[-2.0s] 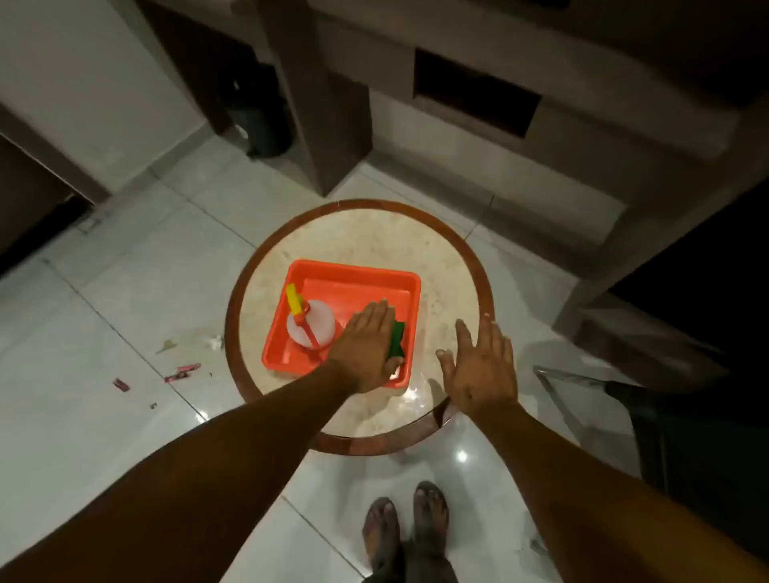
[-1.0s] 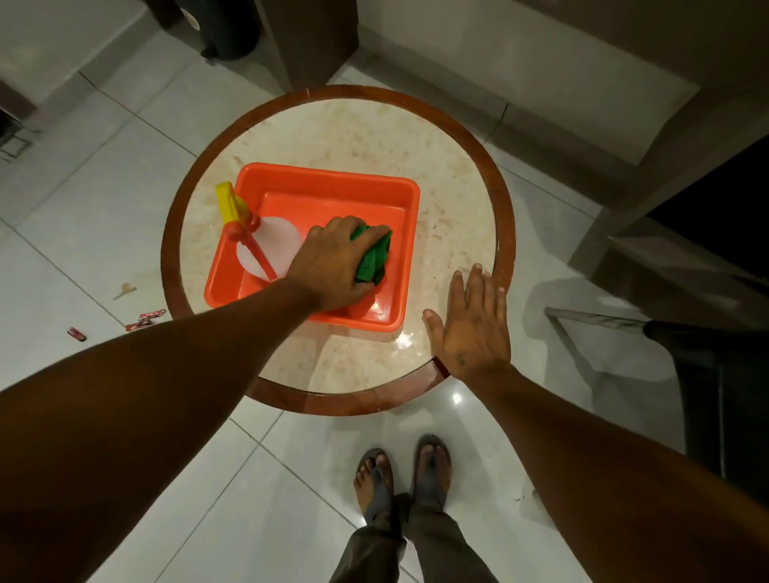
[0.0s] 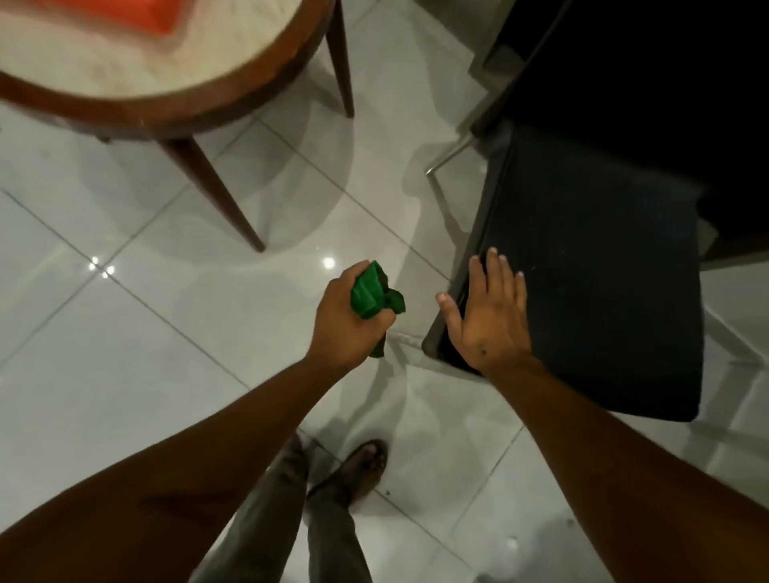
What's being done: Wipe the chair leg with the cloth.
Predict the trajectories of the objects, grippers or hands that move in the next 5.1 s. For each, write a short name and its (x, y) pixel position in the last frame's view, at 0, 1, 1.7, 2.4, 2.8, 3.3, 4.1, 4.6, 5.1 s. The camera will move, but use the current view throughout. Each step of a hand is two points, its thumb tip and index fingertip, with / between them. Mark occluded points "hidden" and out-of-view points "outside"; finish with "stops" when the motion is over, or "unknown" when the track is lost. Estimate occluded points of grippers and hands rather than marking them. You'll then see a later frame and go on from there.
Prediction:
green cloth: (375, 297) (398, 335) (406, 337) (423, 343) (413, 331) (422, 336) (403, 337) (416, 333) (417, 339)
left hand: (390, 315)/(375, 270) (392, 307)/(407, 327) (413, 324)/(409, 332) (425, 322)/(425, 329) (416, 322)/(416, 321) (419, 323)/(421, 320) (400, 324)/(400, 323) (410, 324)/(410, 318) (413, 327)/(412, 321)

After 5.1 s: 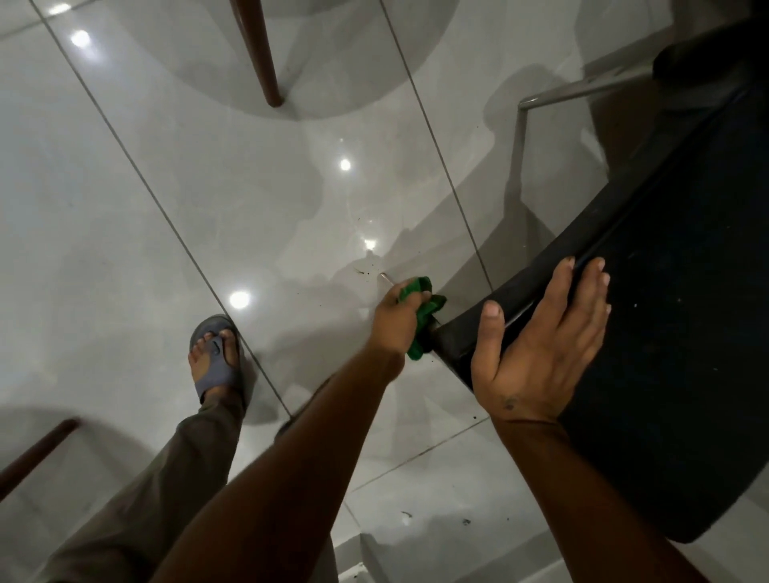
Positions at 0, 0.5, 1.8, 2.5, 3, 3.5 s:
green cloth: (422, 313) (413, 302) (536, 96) (606, 64) (624, 75) (587, 78)
left hand: (425, 297)/(427, 288) (427, 288)/(418, 282) (572, 69)/(540, 46) (630, 42)/(614, 31) (661, 31)/(650, 51) (596, 55)/(596, 88)
right hand: (501, 300)/(576, 264) (499, 300)/(574, 264) (644, 162)/(702, 96) (633, 161)/(678, 91) (637, 157)/(681, 87) (622, 178)/(680, 82)

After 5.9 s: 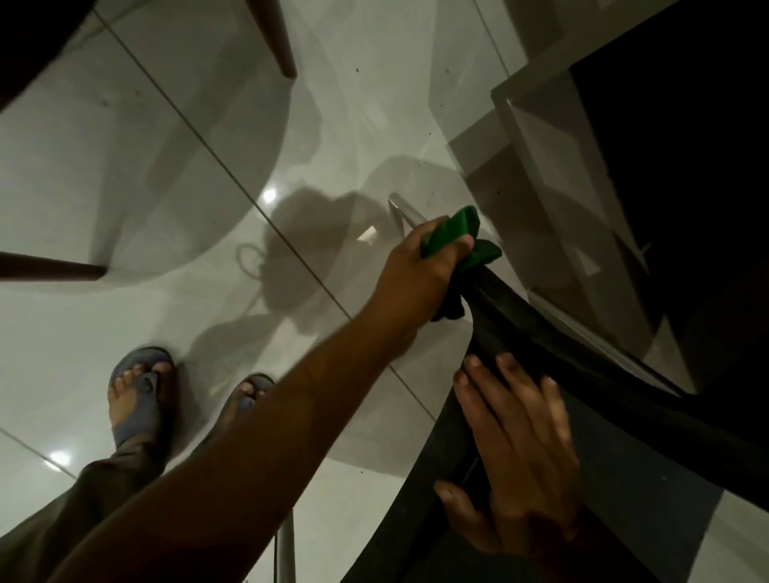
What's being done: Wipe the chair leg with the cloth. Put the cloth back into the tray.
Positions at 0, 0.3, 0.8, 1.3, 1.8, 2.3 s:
green cloth: (458, 254) (417, 212) (459, 252) (445, 235) (373, 196) hidden
left hand: (464, 240)/(455, 227) (433, 209)/(423, 215) (462, 246)/(462, 218) (471, 234)/(469, 224) (409, 198)/(392, 138) unknown
right hand: (436, 456)/(462, 361) (436, 456)/(463, 357) (436, 460)/(462, 354) (434, 455)/(458, 355) (388, 402)/(441, 319) unknown

